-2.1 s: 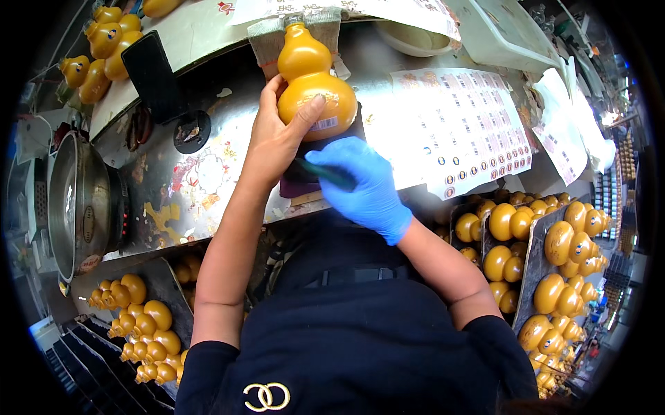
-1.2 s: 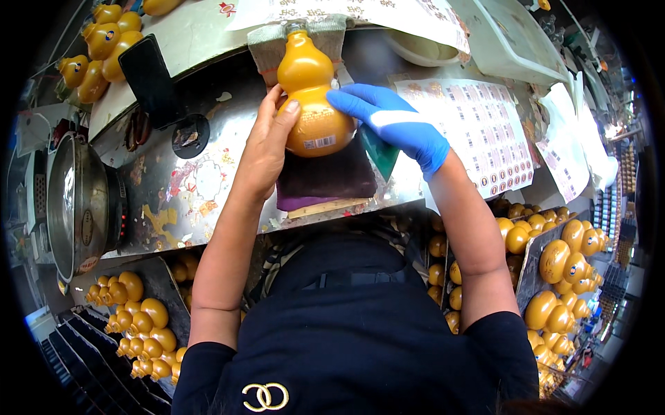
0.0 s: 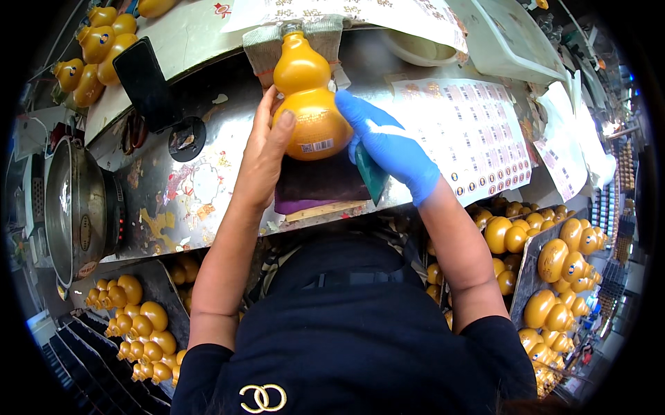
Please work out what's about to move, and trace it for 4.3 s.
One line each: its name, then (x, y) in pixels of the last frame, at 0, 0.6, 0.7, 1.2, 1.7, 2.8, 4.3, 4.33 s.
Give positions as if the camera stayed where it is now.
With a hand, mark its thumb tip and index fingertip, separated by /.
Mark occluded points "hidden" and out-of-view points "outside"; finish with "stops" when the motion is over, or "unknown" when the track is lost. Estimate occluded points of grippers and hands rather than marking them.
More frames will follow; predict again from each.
green plastic scraper: (371, 173) (372, 156) (384, 133) (336, 94) (306, 156) (375, 120) (359, 114) (328, 123)
left hand: (292, 111)/(277, 88) (280, 103)/(280, 90) (275, 104)/(278, 88) (293, 118)/(282, 90) (299, 103)/(300, 79) (288, 111)/(280, 87) (283, 103)/(279, 82) (284, 104)/(280, 82)
right hand: (336, 103)/(336, 110) (355, 94)/(335, 115) (392, 92)/(360, 103) (340, 88)/(342, 66) (308, 190)/(297, 181) (374, 119)/(388, 101) (358, 122)/(361, 104) (353, 141)/(348, 126)

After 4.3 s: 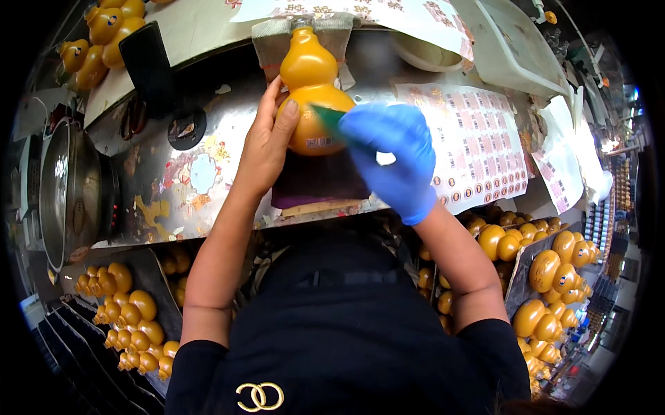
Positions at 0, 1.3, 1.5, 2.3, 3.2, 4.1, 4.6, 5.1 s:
yellow gourd-shaped bottle: (315, 101) (309, 100) (310, 103) (36, 136) (162, 2) outside stops
yellow gourd-shaped bottle: hidden hidden hidden hidden hidden (133, 320) (53, 303) (51, 191)
green plastic scraper: (332, 119) (313, 102) (312, 102) (399, 145) (387, 135) (373, 223) (381, 225) (396, 223)
left hand: (290, 97)/(286, 76) (265, 90)/(273, 72) (272, 59)/(287, 63) unknown
right hand: (357, 139)/(353, 124) (321, 95)/(316, 73) (331, 110)/(313, 93) (405, 139)/(393, 125) (405, 129)/(387, 117) (346, 165)/(350, 195) (363, 163)/(364, 196) (396, 160)/(388, 193)

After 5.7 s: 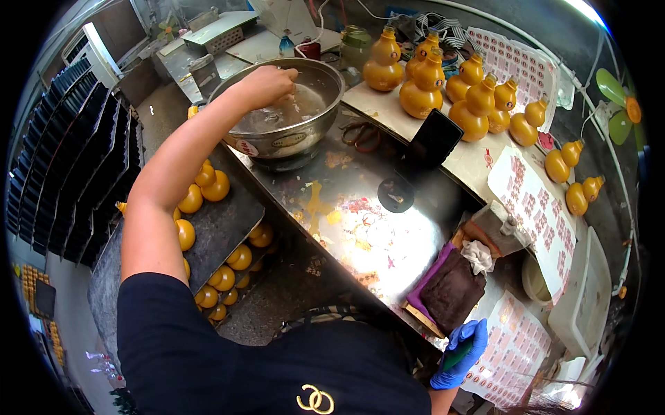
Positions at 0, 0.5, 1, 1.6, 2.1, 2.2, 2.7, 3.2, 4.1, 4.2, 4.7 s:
yellow gourd-shaped bottle: (279, 95) (247, 97) (330, 93) (484, 268) (466, 259) (469, 261) (460, 258) (471, 266) (478, 268) stops
green plastic scraper: (457, 355) (456, 359) (441, 348) (445, 331) (495, 364) (514, 364) (531, 361) (551, 355) (496, 345) (493, 332) (479, 333)
barcode decal: hidden hidden hidden (544, 342) (544, 342) (544, 342) (546, 341) (570, 348) (474, 302) (477, 291) (471, 284)
left hand: (286, 97)/(281, 93) (266, 81)/(260, 76) (305, 35)/(307, 36) (450, 287)/(491, 248) (446, 286)/(461, 243) (448, 287)/(462, 245) (442, 287)/(454, 242) (450, 298)/(464, 251) (451, 294)/(479, 258) (451, 296)/(479, 256) (472, 282)/(470, 246)
right hand: (485, 322)/(467, 336) (484, 327)/(467, 340) (455, 306)/(461, 293) (456, 292)/(490, 273) (523, 344)/(526, 339) (536, 350)/(536, 348) (547, 343)/(543, 350) (569, 348)/(567, 349) (481, 310)/(483, 304) (479, 299)/(482, 292) (486, 286)/(495, 276)

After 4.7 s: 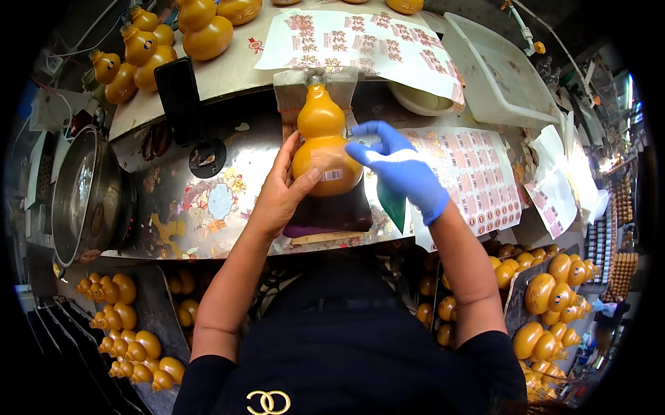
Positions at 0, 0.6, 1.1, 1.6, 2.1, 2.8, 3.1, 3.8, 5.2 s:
green plastic scraper: (392, 202) (379, 218) (376, 218) (373, 218) (373, 219) (364, 212) (375, 186) (376, 194) (381, 197)
left hand: (321, 169)/(300, 133) (320, 164)/(304, 135) (319, 168)/(301, 135) (320, 165)/(301, 135) (320, 171)/(302, 135) (325, 174)/(302, 134) (322, 171)/(302, 133) (300, 153)/(302, 132) (329, 144)/(304, 119)
right hand: (344, 157)/(356, 134) (343, 166)/(341, 153) (343, 168)/(341, 151) (339, 163)/(343, 148) (343, 167)/(343, 150) (340, 171)/(343, 150) (371, 158)/(364, 149) (362, 194)/(377, 184) (339, 147)/(343, 155)

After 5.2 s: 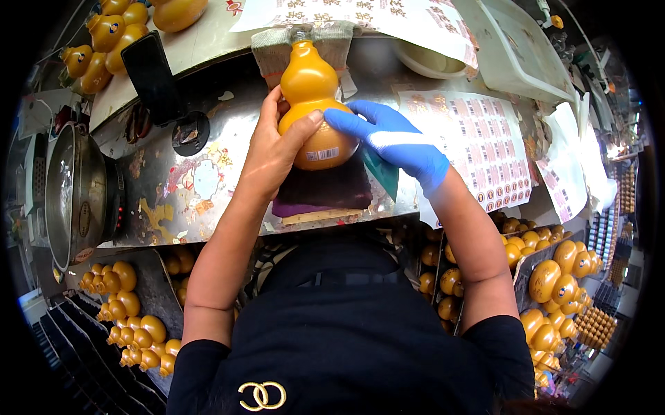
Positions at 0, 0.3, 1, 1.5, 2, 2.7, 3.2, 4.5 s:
green plastic scraper: (381, 171) (378, 169) (390, 129) (376, 119) (328, 102) (301, 192) (378, 118) (458, 99)
left hand: (319, 113)/(292, 84) (314, 103)/(295, 82) (303, 126)/(286, 93) (290, 123)/(285, 95) (302, 141)/(285, 97) (281, 126)/(292, 95) (283, 112)/(287, 91) (318, 164)/(287, 102)
right hand: (331, 115)/(338, 123) (335, 110)/(336, 121) (389, 93)/(360, 102) (375, 120)/(381, 96) (324, 97)/(317, 73) (323, 202)/(302, 191) (375, 122)/(385, 100) (480, 74)/(462, 75)

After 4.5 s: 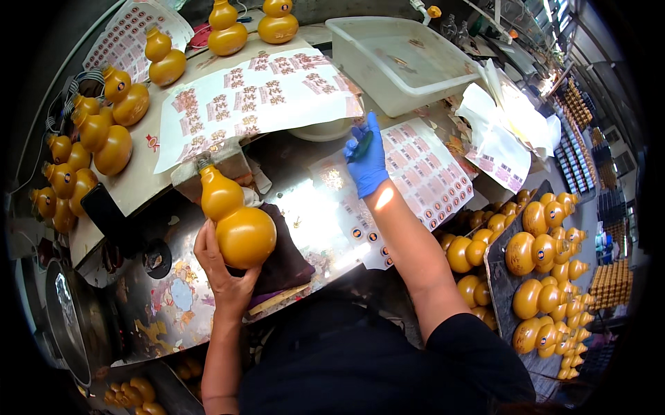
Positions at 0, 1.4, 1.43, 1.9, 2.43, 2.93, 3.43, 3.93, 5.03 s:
green plastic scraper: (363, 146) (305, 228) (310, 228) (312, 245) (313, 253) (311, 255) (312, 257) (269, 252) (244, 265)
Chinese character decal: (355, 107) (231, 240) (231, 240) (233, 241) stops
left hand: (259, 257)/(213, 222) (234, 244)/(217, 214) (235, 244)/(218, 215) (236, 250)/(217, 221) (238, 253)/(217, 221) (237, 252)/(216, 221) (235, 252)/(217, 222) (233, 249)/(215, 216) (222, 243)/(221, 216)
right hand: (372, 114)/(358, 122) (251, 208)/(250, 197) (254, 204)/(251, 196) (260, 225)/(259, 224) (261, 234)/(264, 221) (260, 236)/(264, 222) (261, 233)/(265, 221) (271, 259)/(273, 240) (259, 289)/(248, 285)

